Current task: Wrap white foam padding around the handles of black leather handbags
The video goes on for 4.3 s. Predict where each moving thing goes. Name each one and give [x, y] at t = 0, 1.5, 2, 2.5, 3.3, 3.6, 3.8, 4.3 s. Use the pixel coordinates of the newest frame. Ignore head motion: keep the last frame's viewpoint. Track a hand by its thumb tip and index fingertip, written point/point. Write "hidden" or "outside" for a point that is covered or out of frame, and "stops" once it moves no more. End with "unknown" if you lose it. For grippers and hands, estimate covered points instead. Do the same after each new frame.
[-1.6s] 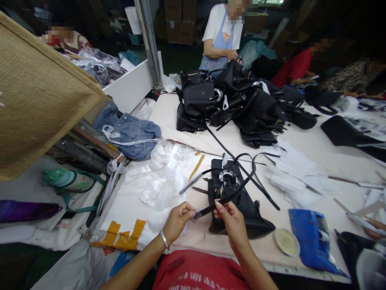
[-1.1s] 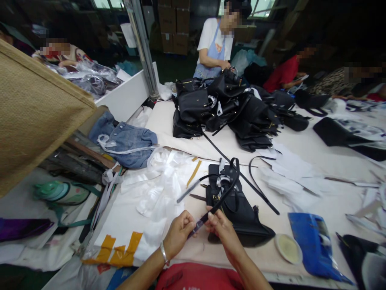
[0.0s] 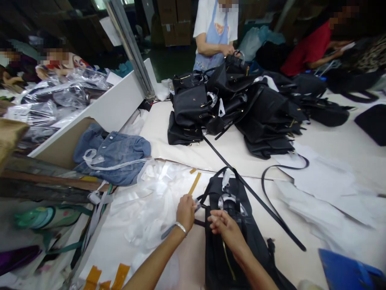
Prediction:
black leather handbag: [234, 238] outside outside outside outside outside outside outside
translucent strap sleeves: [197, 205] [180, 276] outside outside outside outside outside outside
left hand: [194, 206]/[196, 206] [184, 265]/[183, 262] outside outside outside outside outside outside
right hand: [213, 216]/[212, 214] [191, 271]/[193, 253] outside outside outside outside outside outside

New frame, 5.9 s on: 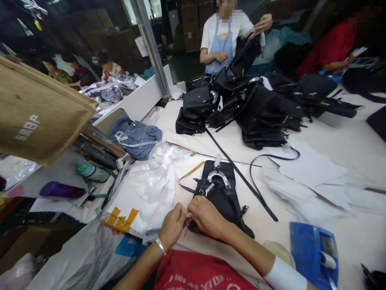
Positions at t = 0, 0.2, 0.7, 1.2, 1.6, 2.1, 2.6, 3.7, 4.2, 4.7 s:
black leather handbag: [221, 200] [219, 192] [221, 190] [225, 189] [221, 191] [221, 189] [220, 190] [221, 191] [221, 188] [221, 191]
translucent strap sleeves: [186, 222] [184, 219] [187, 214] [190, 208] [185, 209] [186, 205] [188, 205] [193, 200] [201, 192] [210, 187]
left hand: [187, 212]/[185, 218] [188, 207]/[186, 212] [193, 200]/[190, 204] [197, 195]/[193, 199] [190, 194]/[187, 200] [190, 191]/[188, 198] [189, 192]/[186, 198] [195, 188]/[193, 193] [200, 186]/[199, 192] [207, 184]/[206, 188]
right hand: [189, 214]/[191, 216] [205, 203]/[205, 198] [210, 200]/[203, 200] [209, 200]/[205, 195] [205, 201]/[199, 200] [196, 195]/[194, 199] [202, 193]/[201, 193] [217, 176]/[213, 173] [212, 179]/[209, 182] [221, 180]/[222, 187]

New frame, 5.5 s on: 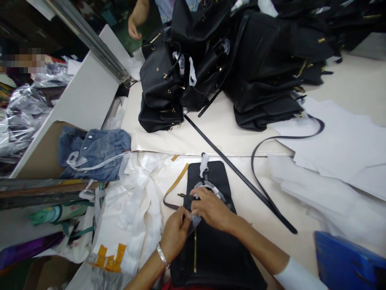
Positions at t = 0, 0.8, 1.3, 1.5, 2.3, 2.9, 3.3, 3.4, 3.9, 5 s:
black leather handbag: [214, 232] [214, 229] [215, 227] [216, 227] [215, 226] [206, 229] [205, 243] [205, 245] [205, 260] [220, 263]
translucent strap sleeves: [195, 221] [196, 215] [198, 213] [200, 211] [207, 205] [186, 219] [189, 215] [185, 226] [188, 210] [213, 161]
left hand: [190, 215]/[189, 223] [190, 211]/[195, 209] [193, 208]/[197, 203] [195, 207]/[199, 204] [204, 202]/[207, 197] [207, 195]/[207, 197] [181, 234]/[188, 233] [169, 275]/[180, 271] [181, 193]/[184, 197] [195, 252]/[194, 239]
right hand: [196, 210]/[196, 211] [198, 203]/[201, 202] [204, 203]/[199, 199] [204, 200]/[199, 198] [219, 203]/[211, 195] [186, 218]/[188, 216] [197, 202]/[200, 202] [200, 195]/[204, 195] [167, 276]/[171, 256] [331, 187]/[322, 180]

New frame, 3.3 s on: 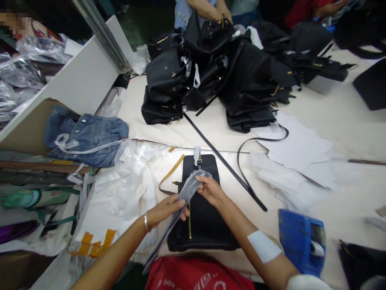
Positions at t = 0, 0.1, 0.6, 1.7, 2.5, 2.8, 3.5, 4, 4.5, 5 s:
black leather handbag: [203, 208] [202, 209] [204, 217] [213, 223] [206, 245] [195, 239] [189, 228] [192, 228] [190, 230] [183, 230]
translucent strap sleeves: [186, 195] [182, 202] [186, 188] [210, 150] stops
white foam sheet: hidden hidden hidden [282, 168] [199, 213] [184, 228] [169, 225] [173, 220] stops
left hand: [184, 200]/[188, 203] [176, 228]/[182, 229] [186, 168]/[188, 173] [195, 214]/[193, 207] [187, 226]/[191, 225] [178, 213]/[182, 210] [164, 216]/[174, 205] [169, 214]/[177, 203] [171, 215]/[179, 206] [173, 215]/[183, 209]
right hand: [196, 179]/[198, 180] [199, 173]/[202, 175] [176, 225]/[174, 219] [289, 169]/[284, 166] [211, 207]/[208, 205] [183, 213]/[186, 213] [178, 210]/[179, 208] [179, 213]/[180, 211] [175, 222]/[177, 219] [177, 211]/[183, 207]

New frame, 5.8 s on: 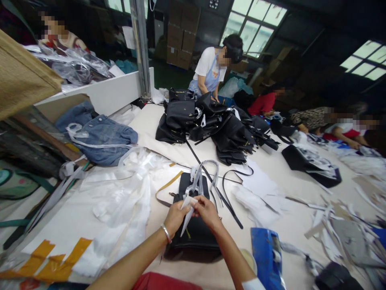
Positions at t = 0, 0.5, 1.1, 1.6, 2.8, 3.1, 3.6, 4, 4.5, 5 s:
black leather handbag: [193, 222] [195, 220] [198, 222] [205, 224] [215, 224] [217, 223] [215, 229] [216, 232] stops
white foam sheet: [188, 210] [190, 211] [197, 215] [200, 212] [207, 214] [205, 219] [201, 224] [203, 226] [199, 225] [202, 222]
left hand: [192, 206]/[196, 204] [194, 210]/[193, 209] [198, 212]/[196, 216] [200, 222]/[205, 217] [215, 212]/[210, 212] [217, 220]/[210, 216] [210, 224]/[206, 221] [213, 226]/[207, 224] [209, 224]/[204, 221] [211, 219]/[205, 220]
right hand: [193, 203]/[192, 203] [196, 206]/[195, 208] [203, 212]/[201, 213] [208, 213]/[208, 211] [214, 210]/[210, 208] [208, 214]/[207, 206] [306, 280]/[300, 274] outside outside outside

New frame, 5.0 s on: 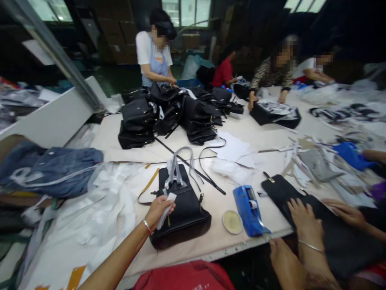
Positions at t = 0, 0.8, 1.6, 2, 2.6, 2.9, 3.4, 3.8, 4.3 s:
black leather handbag: [180, 209] [170, 198] [171, 199] [170, 202] [170, 207] [172, 206] [175, 207] [174, 207] [176, 205]
white foam sheet: [167, 207] [163, 202] [163, 203] [157, 204] [152, 206] [154, 206] [165, 201] [162, 207] [166, 203]
left hand: [175, 201]/[172, 204] [167, 193]/[168, 196] [165, 194]/[169, 191] [152, 201]/[161, 204] [154, 204]/[158, 208] [158, 204]/[160, 209] [167, 209]/[166, 208] [161, 208]/[168, 210] [169, 209]/[171, 204]
right hand: [270, 235]/[266, 234] [173, 192]/[171, 186] [166, 191]/[164, 193] [165, 200]/[165, 194] [156, 213]/[155, 200] [161, 224]/[159, 204] [162, 204]/[167, 206] [164, 202]/[167, 204] [165, 201]/[168, 202]

